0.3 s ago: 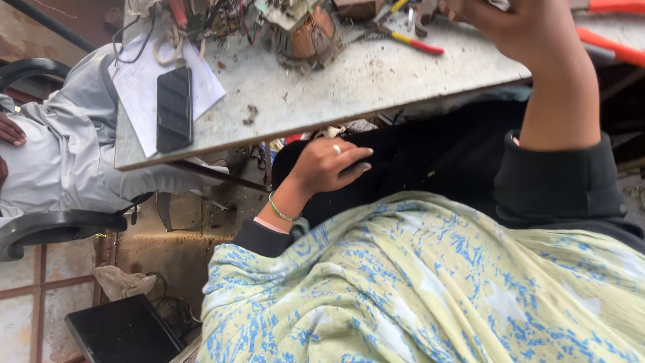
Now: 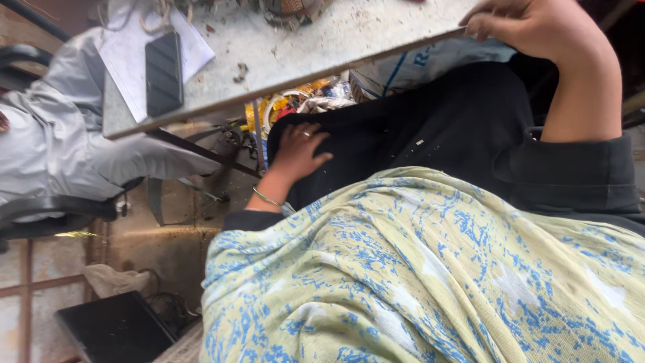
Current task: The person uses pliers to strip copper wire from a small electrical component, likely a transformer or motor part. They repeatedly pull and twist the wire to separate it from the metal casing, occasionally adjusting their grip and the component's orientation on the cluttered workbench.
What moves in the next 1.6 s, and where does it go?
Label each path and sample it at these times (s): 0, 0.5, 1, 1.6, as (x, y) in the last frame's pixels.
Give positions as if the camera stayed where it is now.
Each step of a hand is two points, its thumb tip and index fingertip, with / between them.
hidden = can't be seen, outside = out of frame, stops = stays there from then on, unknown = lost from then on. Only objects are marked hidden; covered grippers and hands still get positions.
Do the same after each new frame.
white sack with blue print: (433, 61) (443, 91) (488, 119) (450, 88)
left hand: (329, 157)/(324, 133) (329, 194)/(320, 159) (327, 196)/(329, 187) (345, 185)/(348, 181)
right hand: (476, 27)/(472, 22) (509, 97)/(524, 74) (513, 103)/(531, 81) (527, 75)/(533, 41)

